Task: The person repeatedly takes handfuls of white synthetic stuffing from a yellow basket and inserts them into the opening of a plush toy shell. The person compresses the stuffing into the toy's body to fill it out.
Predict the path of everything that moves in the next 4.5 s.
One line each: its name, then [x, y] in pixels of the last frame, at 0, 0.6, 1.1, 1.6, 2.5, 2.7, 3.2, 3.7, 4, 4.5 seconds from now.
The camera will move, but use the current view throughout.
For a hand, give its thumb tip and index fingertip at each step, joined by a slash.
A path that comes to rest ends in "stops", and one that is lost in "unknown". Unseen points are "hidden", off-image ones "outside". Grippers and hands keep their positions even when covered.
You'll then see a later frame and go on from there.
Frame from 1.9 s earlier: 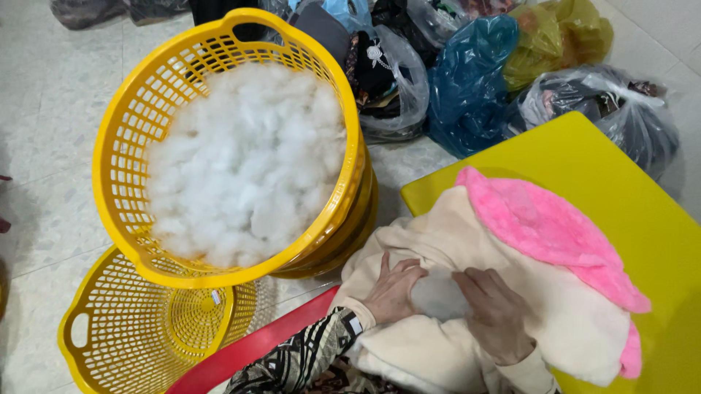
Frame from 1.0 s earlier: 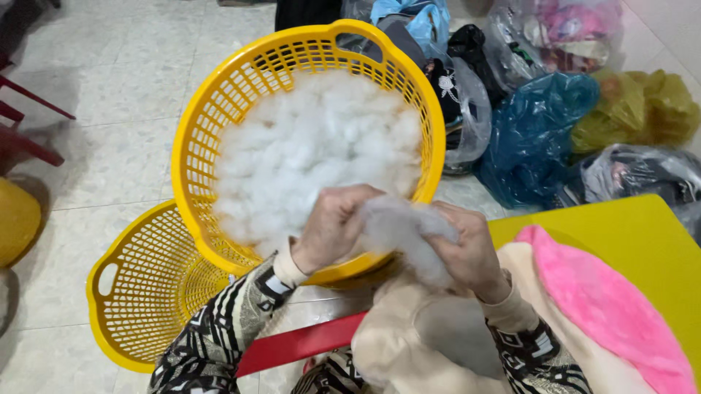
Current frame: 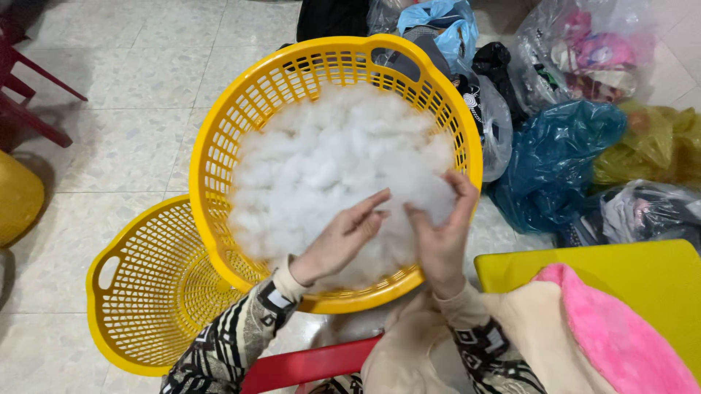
clump of white stuffing: [418, 197] [355, 217] [304, 206] [334, 219] [388, 219] [399, 214] [378, 205] [360, 254] [329, 214] [369, 210]
left hand: [377, 219]/[379, 192] [361, 226]/[365, 223] [311, 211]/[313, 200] [316, 206]/[329, 196] [353, 191]/[336, 150] [341, 198]/[334, 170] [389, 224]/[385, 184] [370, 254]/[364, 243] [323, 214]/[321, 192] [358, 218]/[357, 197]
right hand: [410, 207]/[447, 172] [369, 209]/[372, 203] [406, 156]/[411, 137] [386, 198]/[401, 157] [388, 227]/[393, 208] [407, 220]/[411, 198] [404, 217]/[409, 192] [473, 149]/[471, 149] [365, 233]/[376, 199] [367, 228]/[380, 191]

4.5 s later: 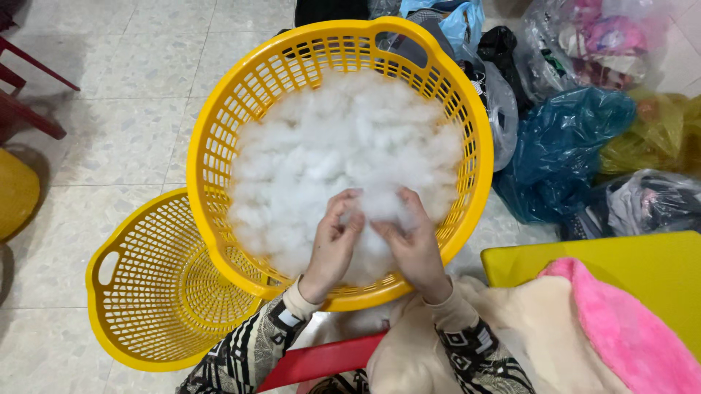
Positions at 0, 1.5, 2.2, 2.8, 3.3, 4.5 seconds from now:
clump of white stuffing: [378, 206] [387, 219] [328, 207] [357, 215] [387, 219] [343, 229]
left hand: [366, 214]/[365, 192] [389, 237]/[396, 214] [322, 202]/[327, 197] [352, 214]/[355, 209] [308, 123]/[306, 104] [345, 234]/[347, 220]
right hand: [375, 224]/[388, 185] [404, 227]/[404, 204] [411, 189]/[405, 181] [362, 232]/[362, 218] [401, 235]/[398, 223] [438, 143]/[443, 134]

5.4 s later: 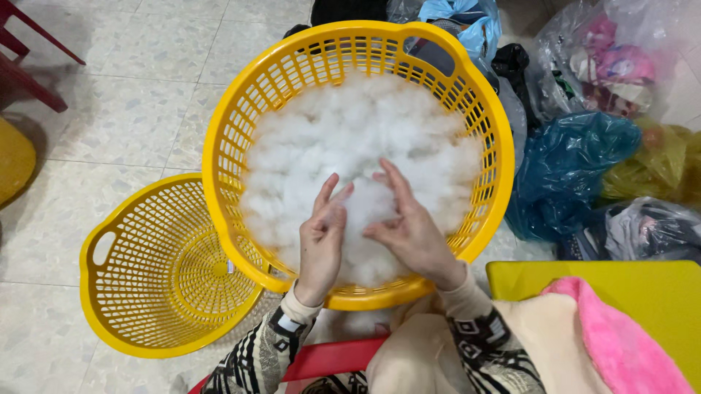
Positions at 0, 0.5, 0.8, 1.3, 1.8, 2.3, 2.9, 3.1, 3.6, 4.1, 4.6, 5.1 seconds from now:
cream and pink plush toy shell: [542, 346] [542, 346] [542, 346] [542, 346] [542, 346] [542, 346] [542, 346] [542, 346] [542, 346] outside outside outside
clump of white stuffing: [366, 206] [413, 215] [427, 214] [414, 227] [324, 206] [356, 208] [464, 189] [478, 161] hidden hidden hidden hidden
left hand: [344, 209]/[351, 188] [350, 144]/[339, 108] [385, 192]/[381, 152] [397, 223]/[408, 210] [322, 207]/[320, 185] [358, 226]/[347, 190] [318, 139]/[321, 111] [311, 189]/[313, 170] [332, 218]/[329, 180] outside/[502, 346] [469, 388]/[486, 380] [465, 385]/[482, 380]
right hand: [377, 223]/[384, 176] [416, 223]/[422, 207] [425, 221]/[439, 202] [423, 220]/[425, 219] [443, 178]/[437, 174] [375, 221]/[371, 202] [464, 192]/[470, 180] [485, 184]/[494, 154] [471, 196]/[472, 158] outside/[561, 384] outside/[533, 367] outside/[520, 374]

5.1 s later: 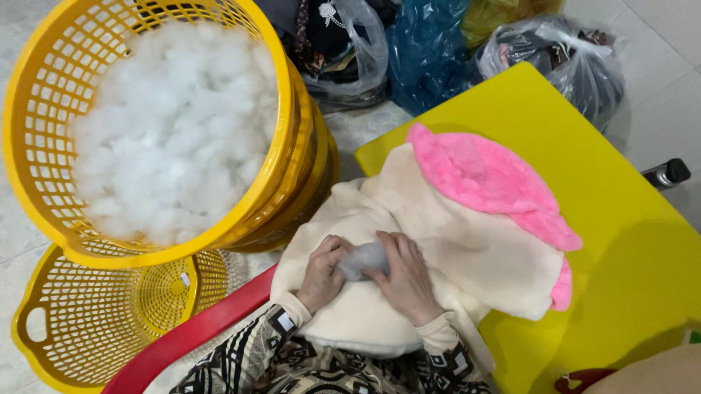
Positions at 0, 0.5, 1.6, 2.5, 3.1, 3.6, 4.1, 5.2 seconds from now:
cream and pink plush toy shell: [425, 241] [424, 239] [428, 231] [342, 211] stops
clump of white stuffing: [364, 260] [351, 258] [329, 241] [170, 187] [125, 205] [153, 191] [163, 174] [221, 160]
left hand: [344, 265]/[353, 253] [332, 258]/[339, 243] [308, 229]/[322, 234] [157, 183]/[149, 172] [84, 208]/[71, 197] [119, 196]/[131, 174] [52, 182]/[48, 169] [109, 132]/[112, 129]
right hand: [370, 271]/[380, 232] [357, 285]/[371, 227] [384, 253]/[378, 242] [212, 216]/[204, 160] [228, 139]/[204, 123] [134, 212]/[104, 162] [184, 187]/[184, 179] [218, 170]/[207, 157]

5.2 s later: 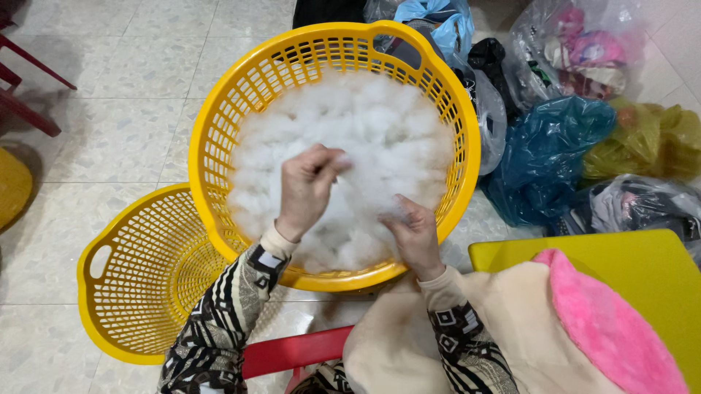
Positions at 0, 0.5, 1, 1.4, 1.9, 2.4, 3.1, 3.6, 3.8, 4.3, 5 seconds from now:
clump of white stuffing: [381, 206] [399, 198] [344, 202] [306, 205] [287, 202] [307, 201] [308, 196] [340, 196] [301, 195] [334, 189] [324, 208]
left hand: [341, 161]/[345, 160] [333, 195]/[322, 162] [351, 221]/[340, 178] [301, 216]/[308, 198] [291, 213]/[274, 190] [312, 218]/[314, 210] [317, 204]/[316, 189] [332, 202]/[334, 193] [312, 196]/[310, 187] [343, 209]/[339, 190] [329, 223]/[334, 221]
right hand: [385, 218]/[381, 203] [404, 214]/[411, 186] [365, 208]/[364, 199] [352, 129]/[356, 136] [335, 158]/[338, 132] [318, 178]/[309, 173] [375, 160]/[368, 134] [389, 194]/[386, 189] [433, 151]/[436, 138] [380, 189]/[384, 156] [360, 149]/[359, 149]

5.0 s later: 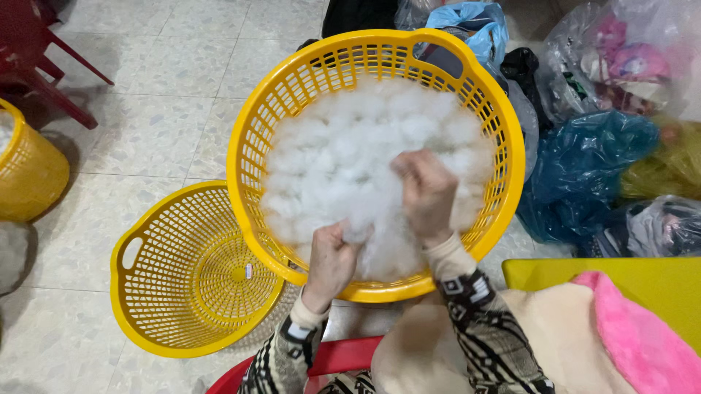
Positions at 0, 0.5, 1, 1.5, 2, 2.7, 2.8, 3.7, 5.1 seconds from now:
clump of white stuffing: [361, 219] [337, 214] [398, 214] [433, 204] [440, 201] [444, 215] [449, 216] [511, 150] hidden
left hand: [366, 234]/[371, 232] [339, 226]/[347, 218] [385, 210]/[376, 180] [368, 105]/[374, 95] [405, 161]/[402, 132] [377, 100]/[378, 91] [396, 140]/[399, 111] [371, 221]/[373, 219] [462, 206]/[474, 183]
right hand: [405, 162]/[404, 163] [391, 182]/[397, 146] [400, 226]/[392, 219] [431, 216]/[427, 205] [440, 221]/[440, 194] [446, 225]/[442, 227] [452, 226]/[447, 223] [515, 168]/[525, 176] [498, 262]/[482, 251]

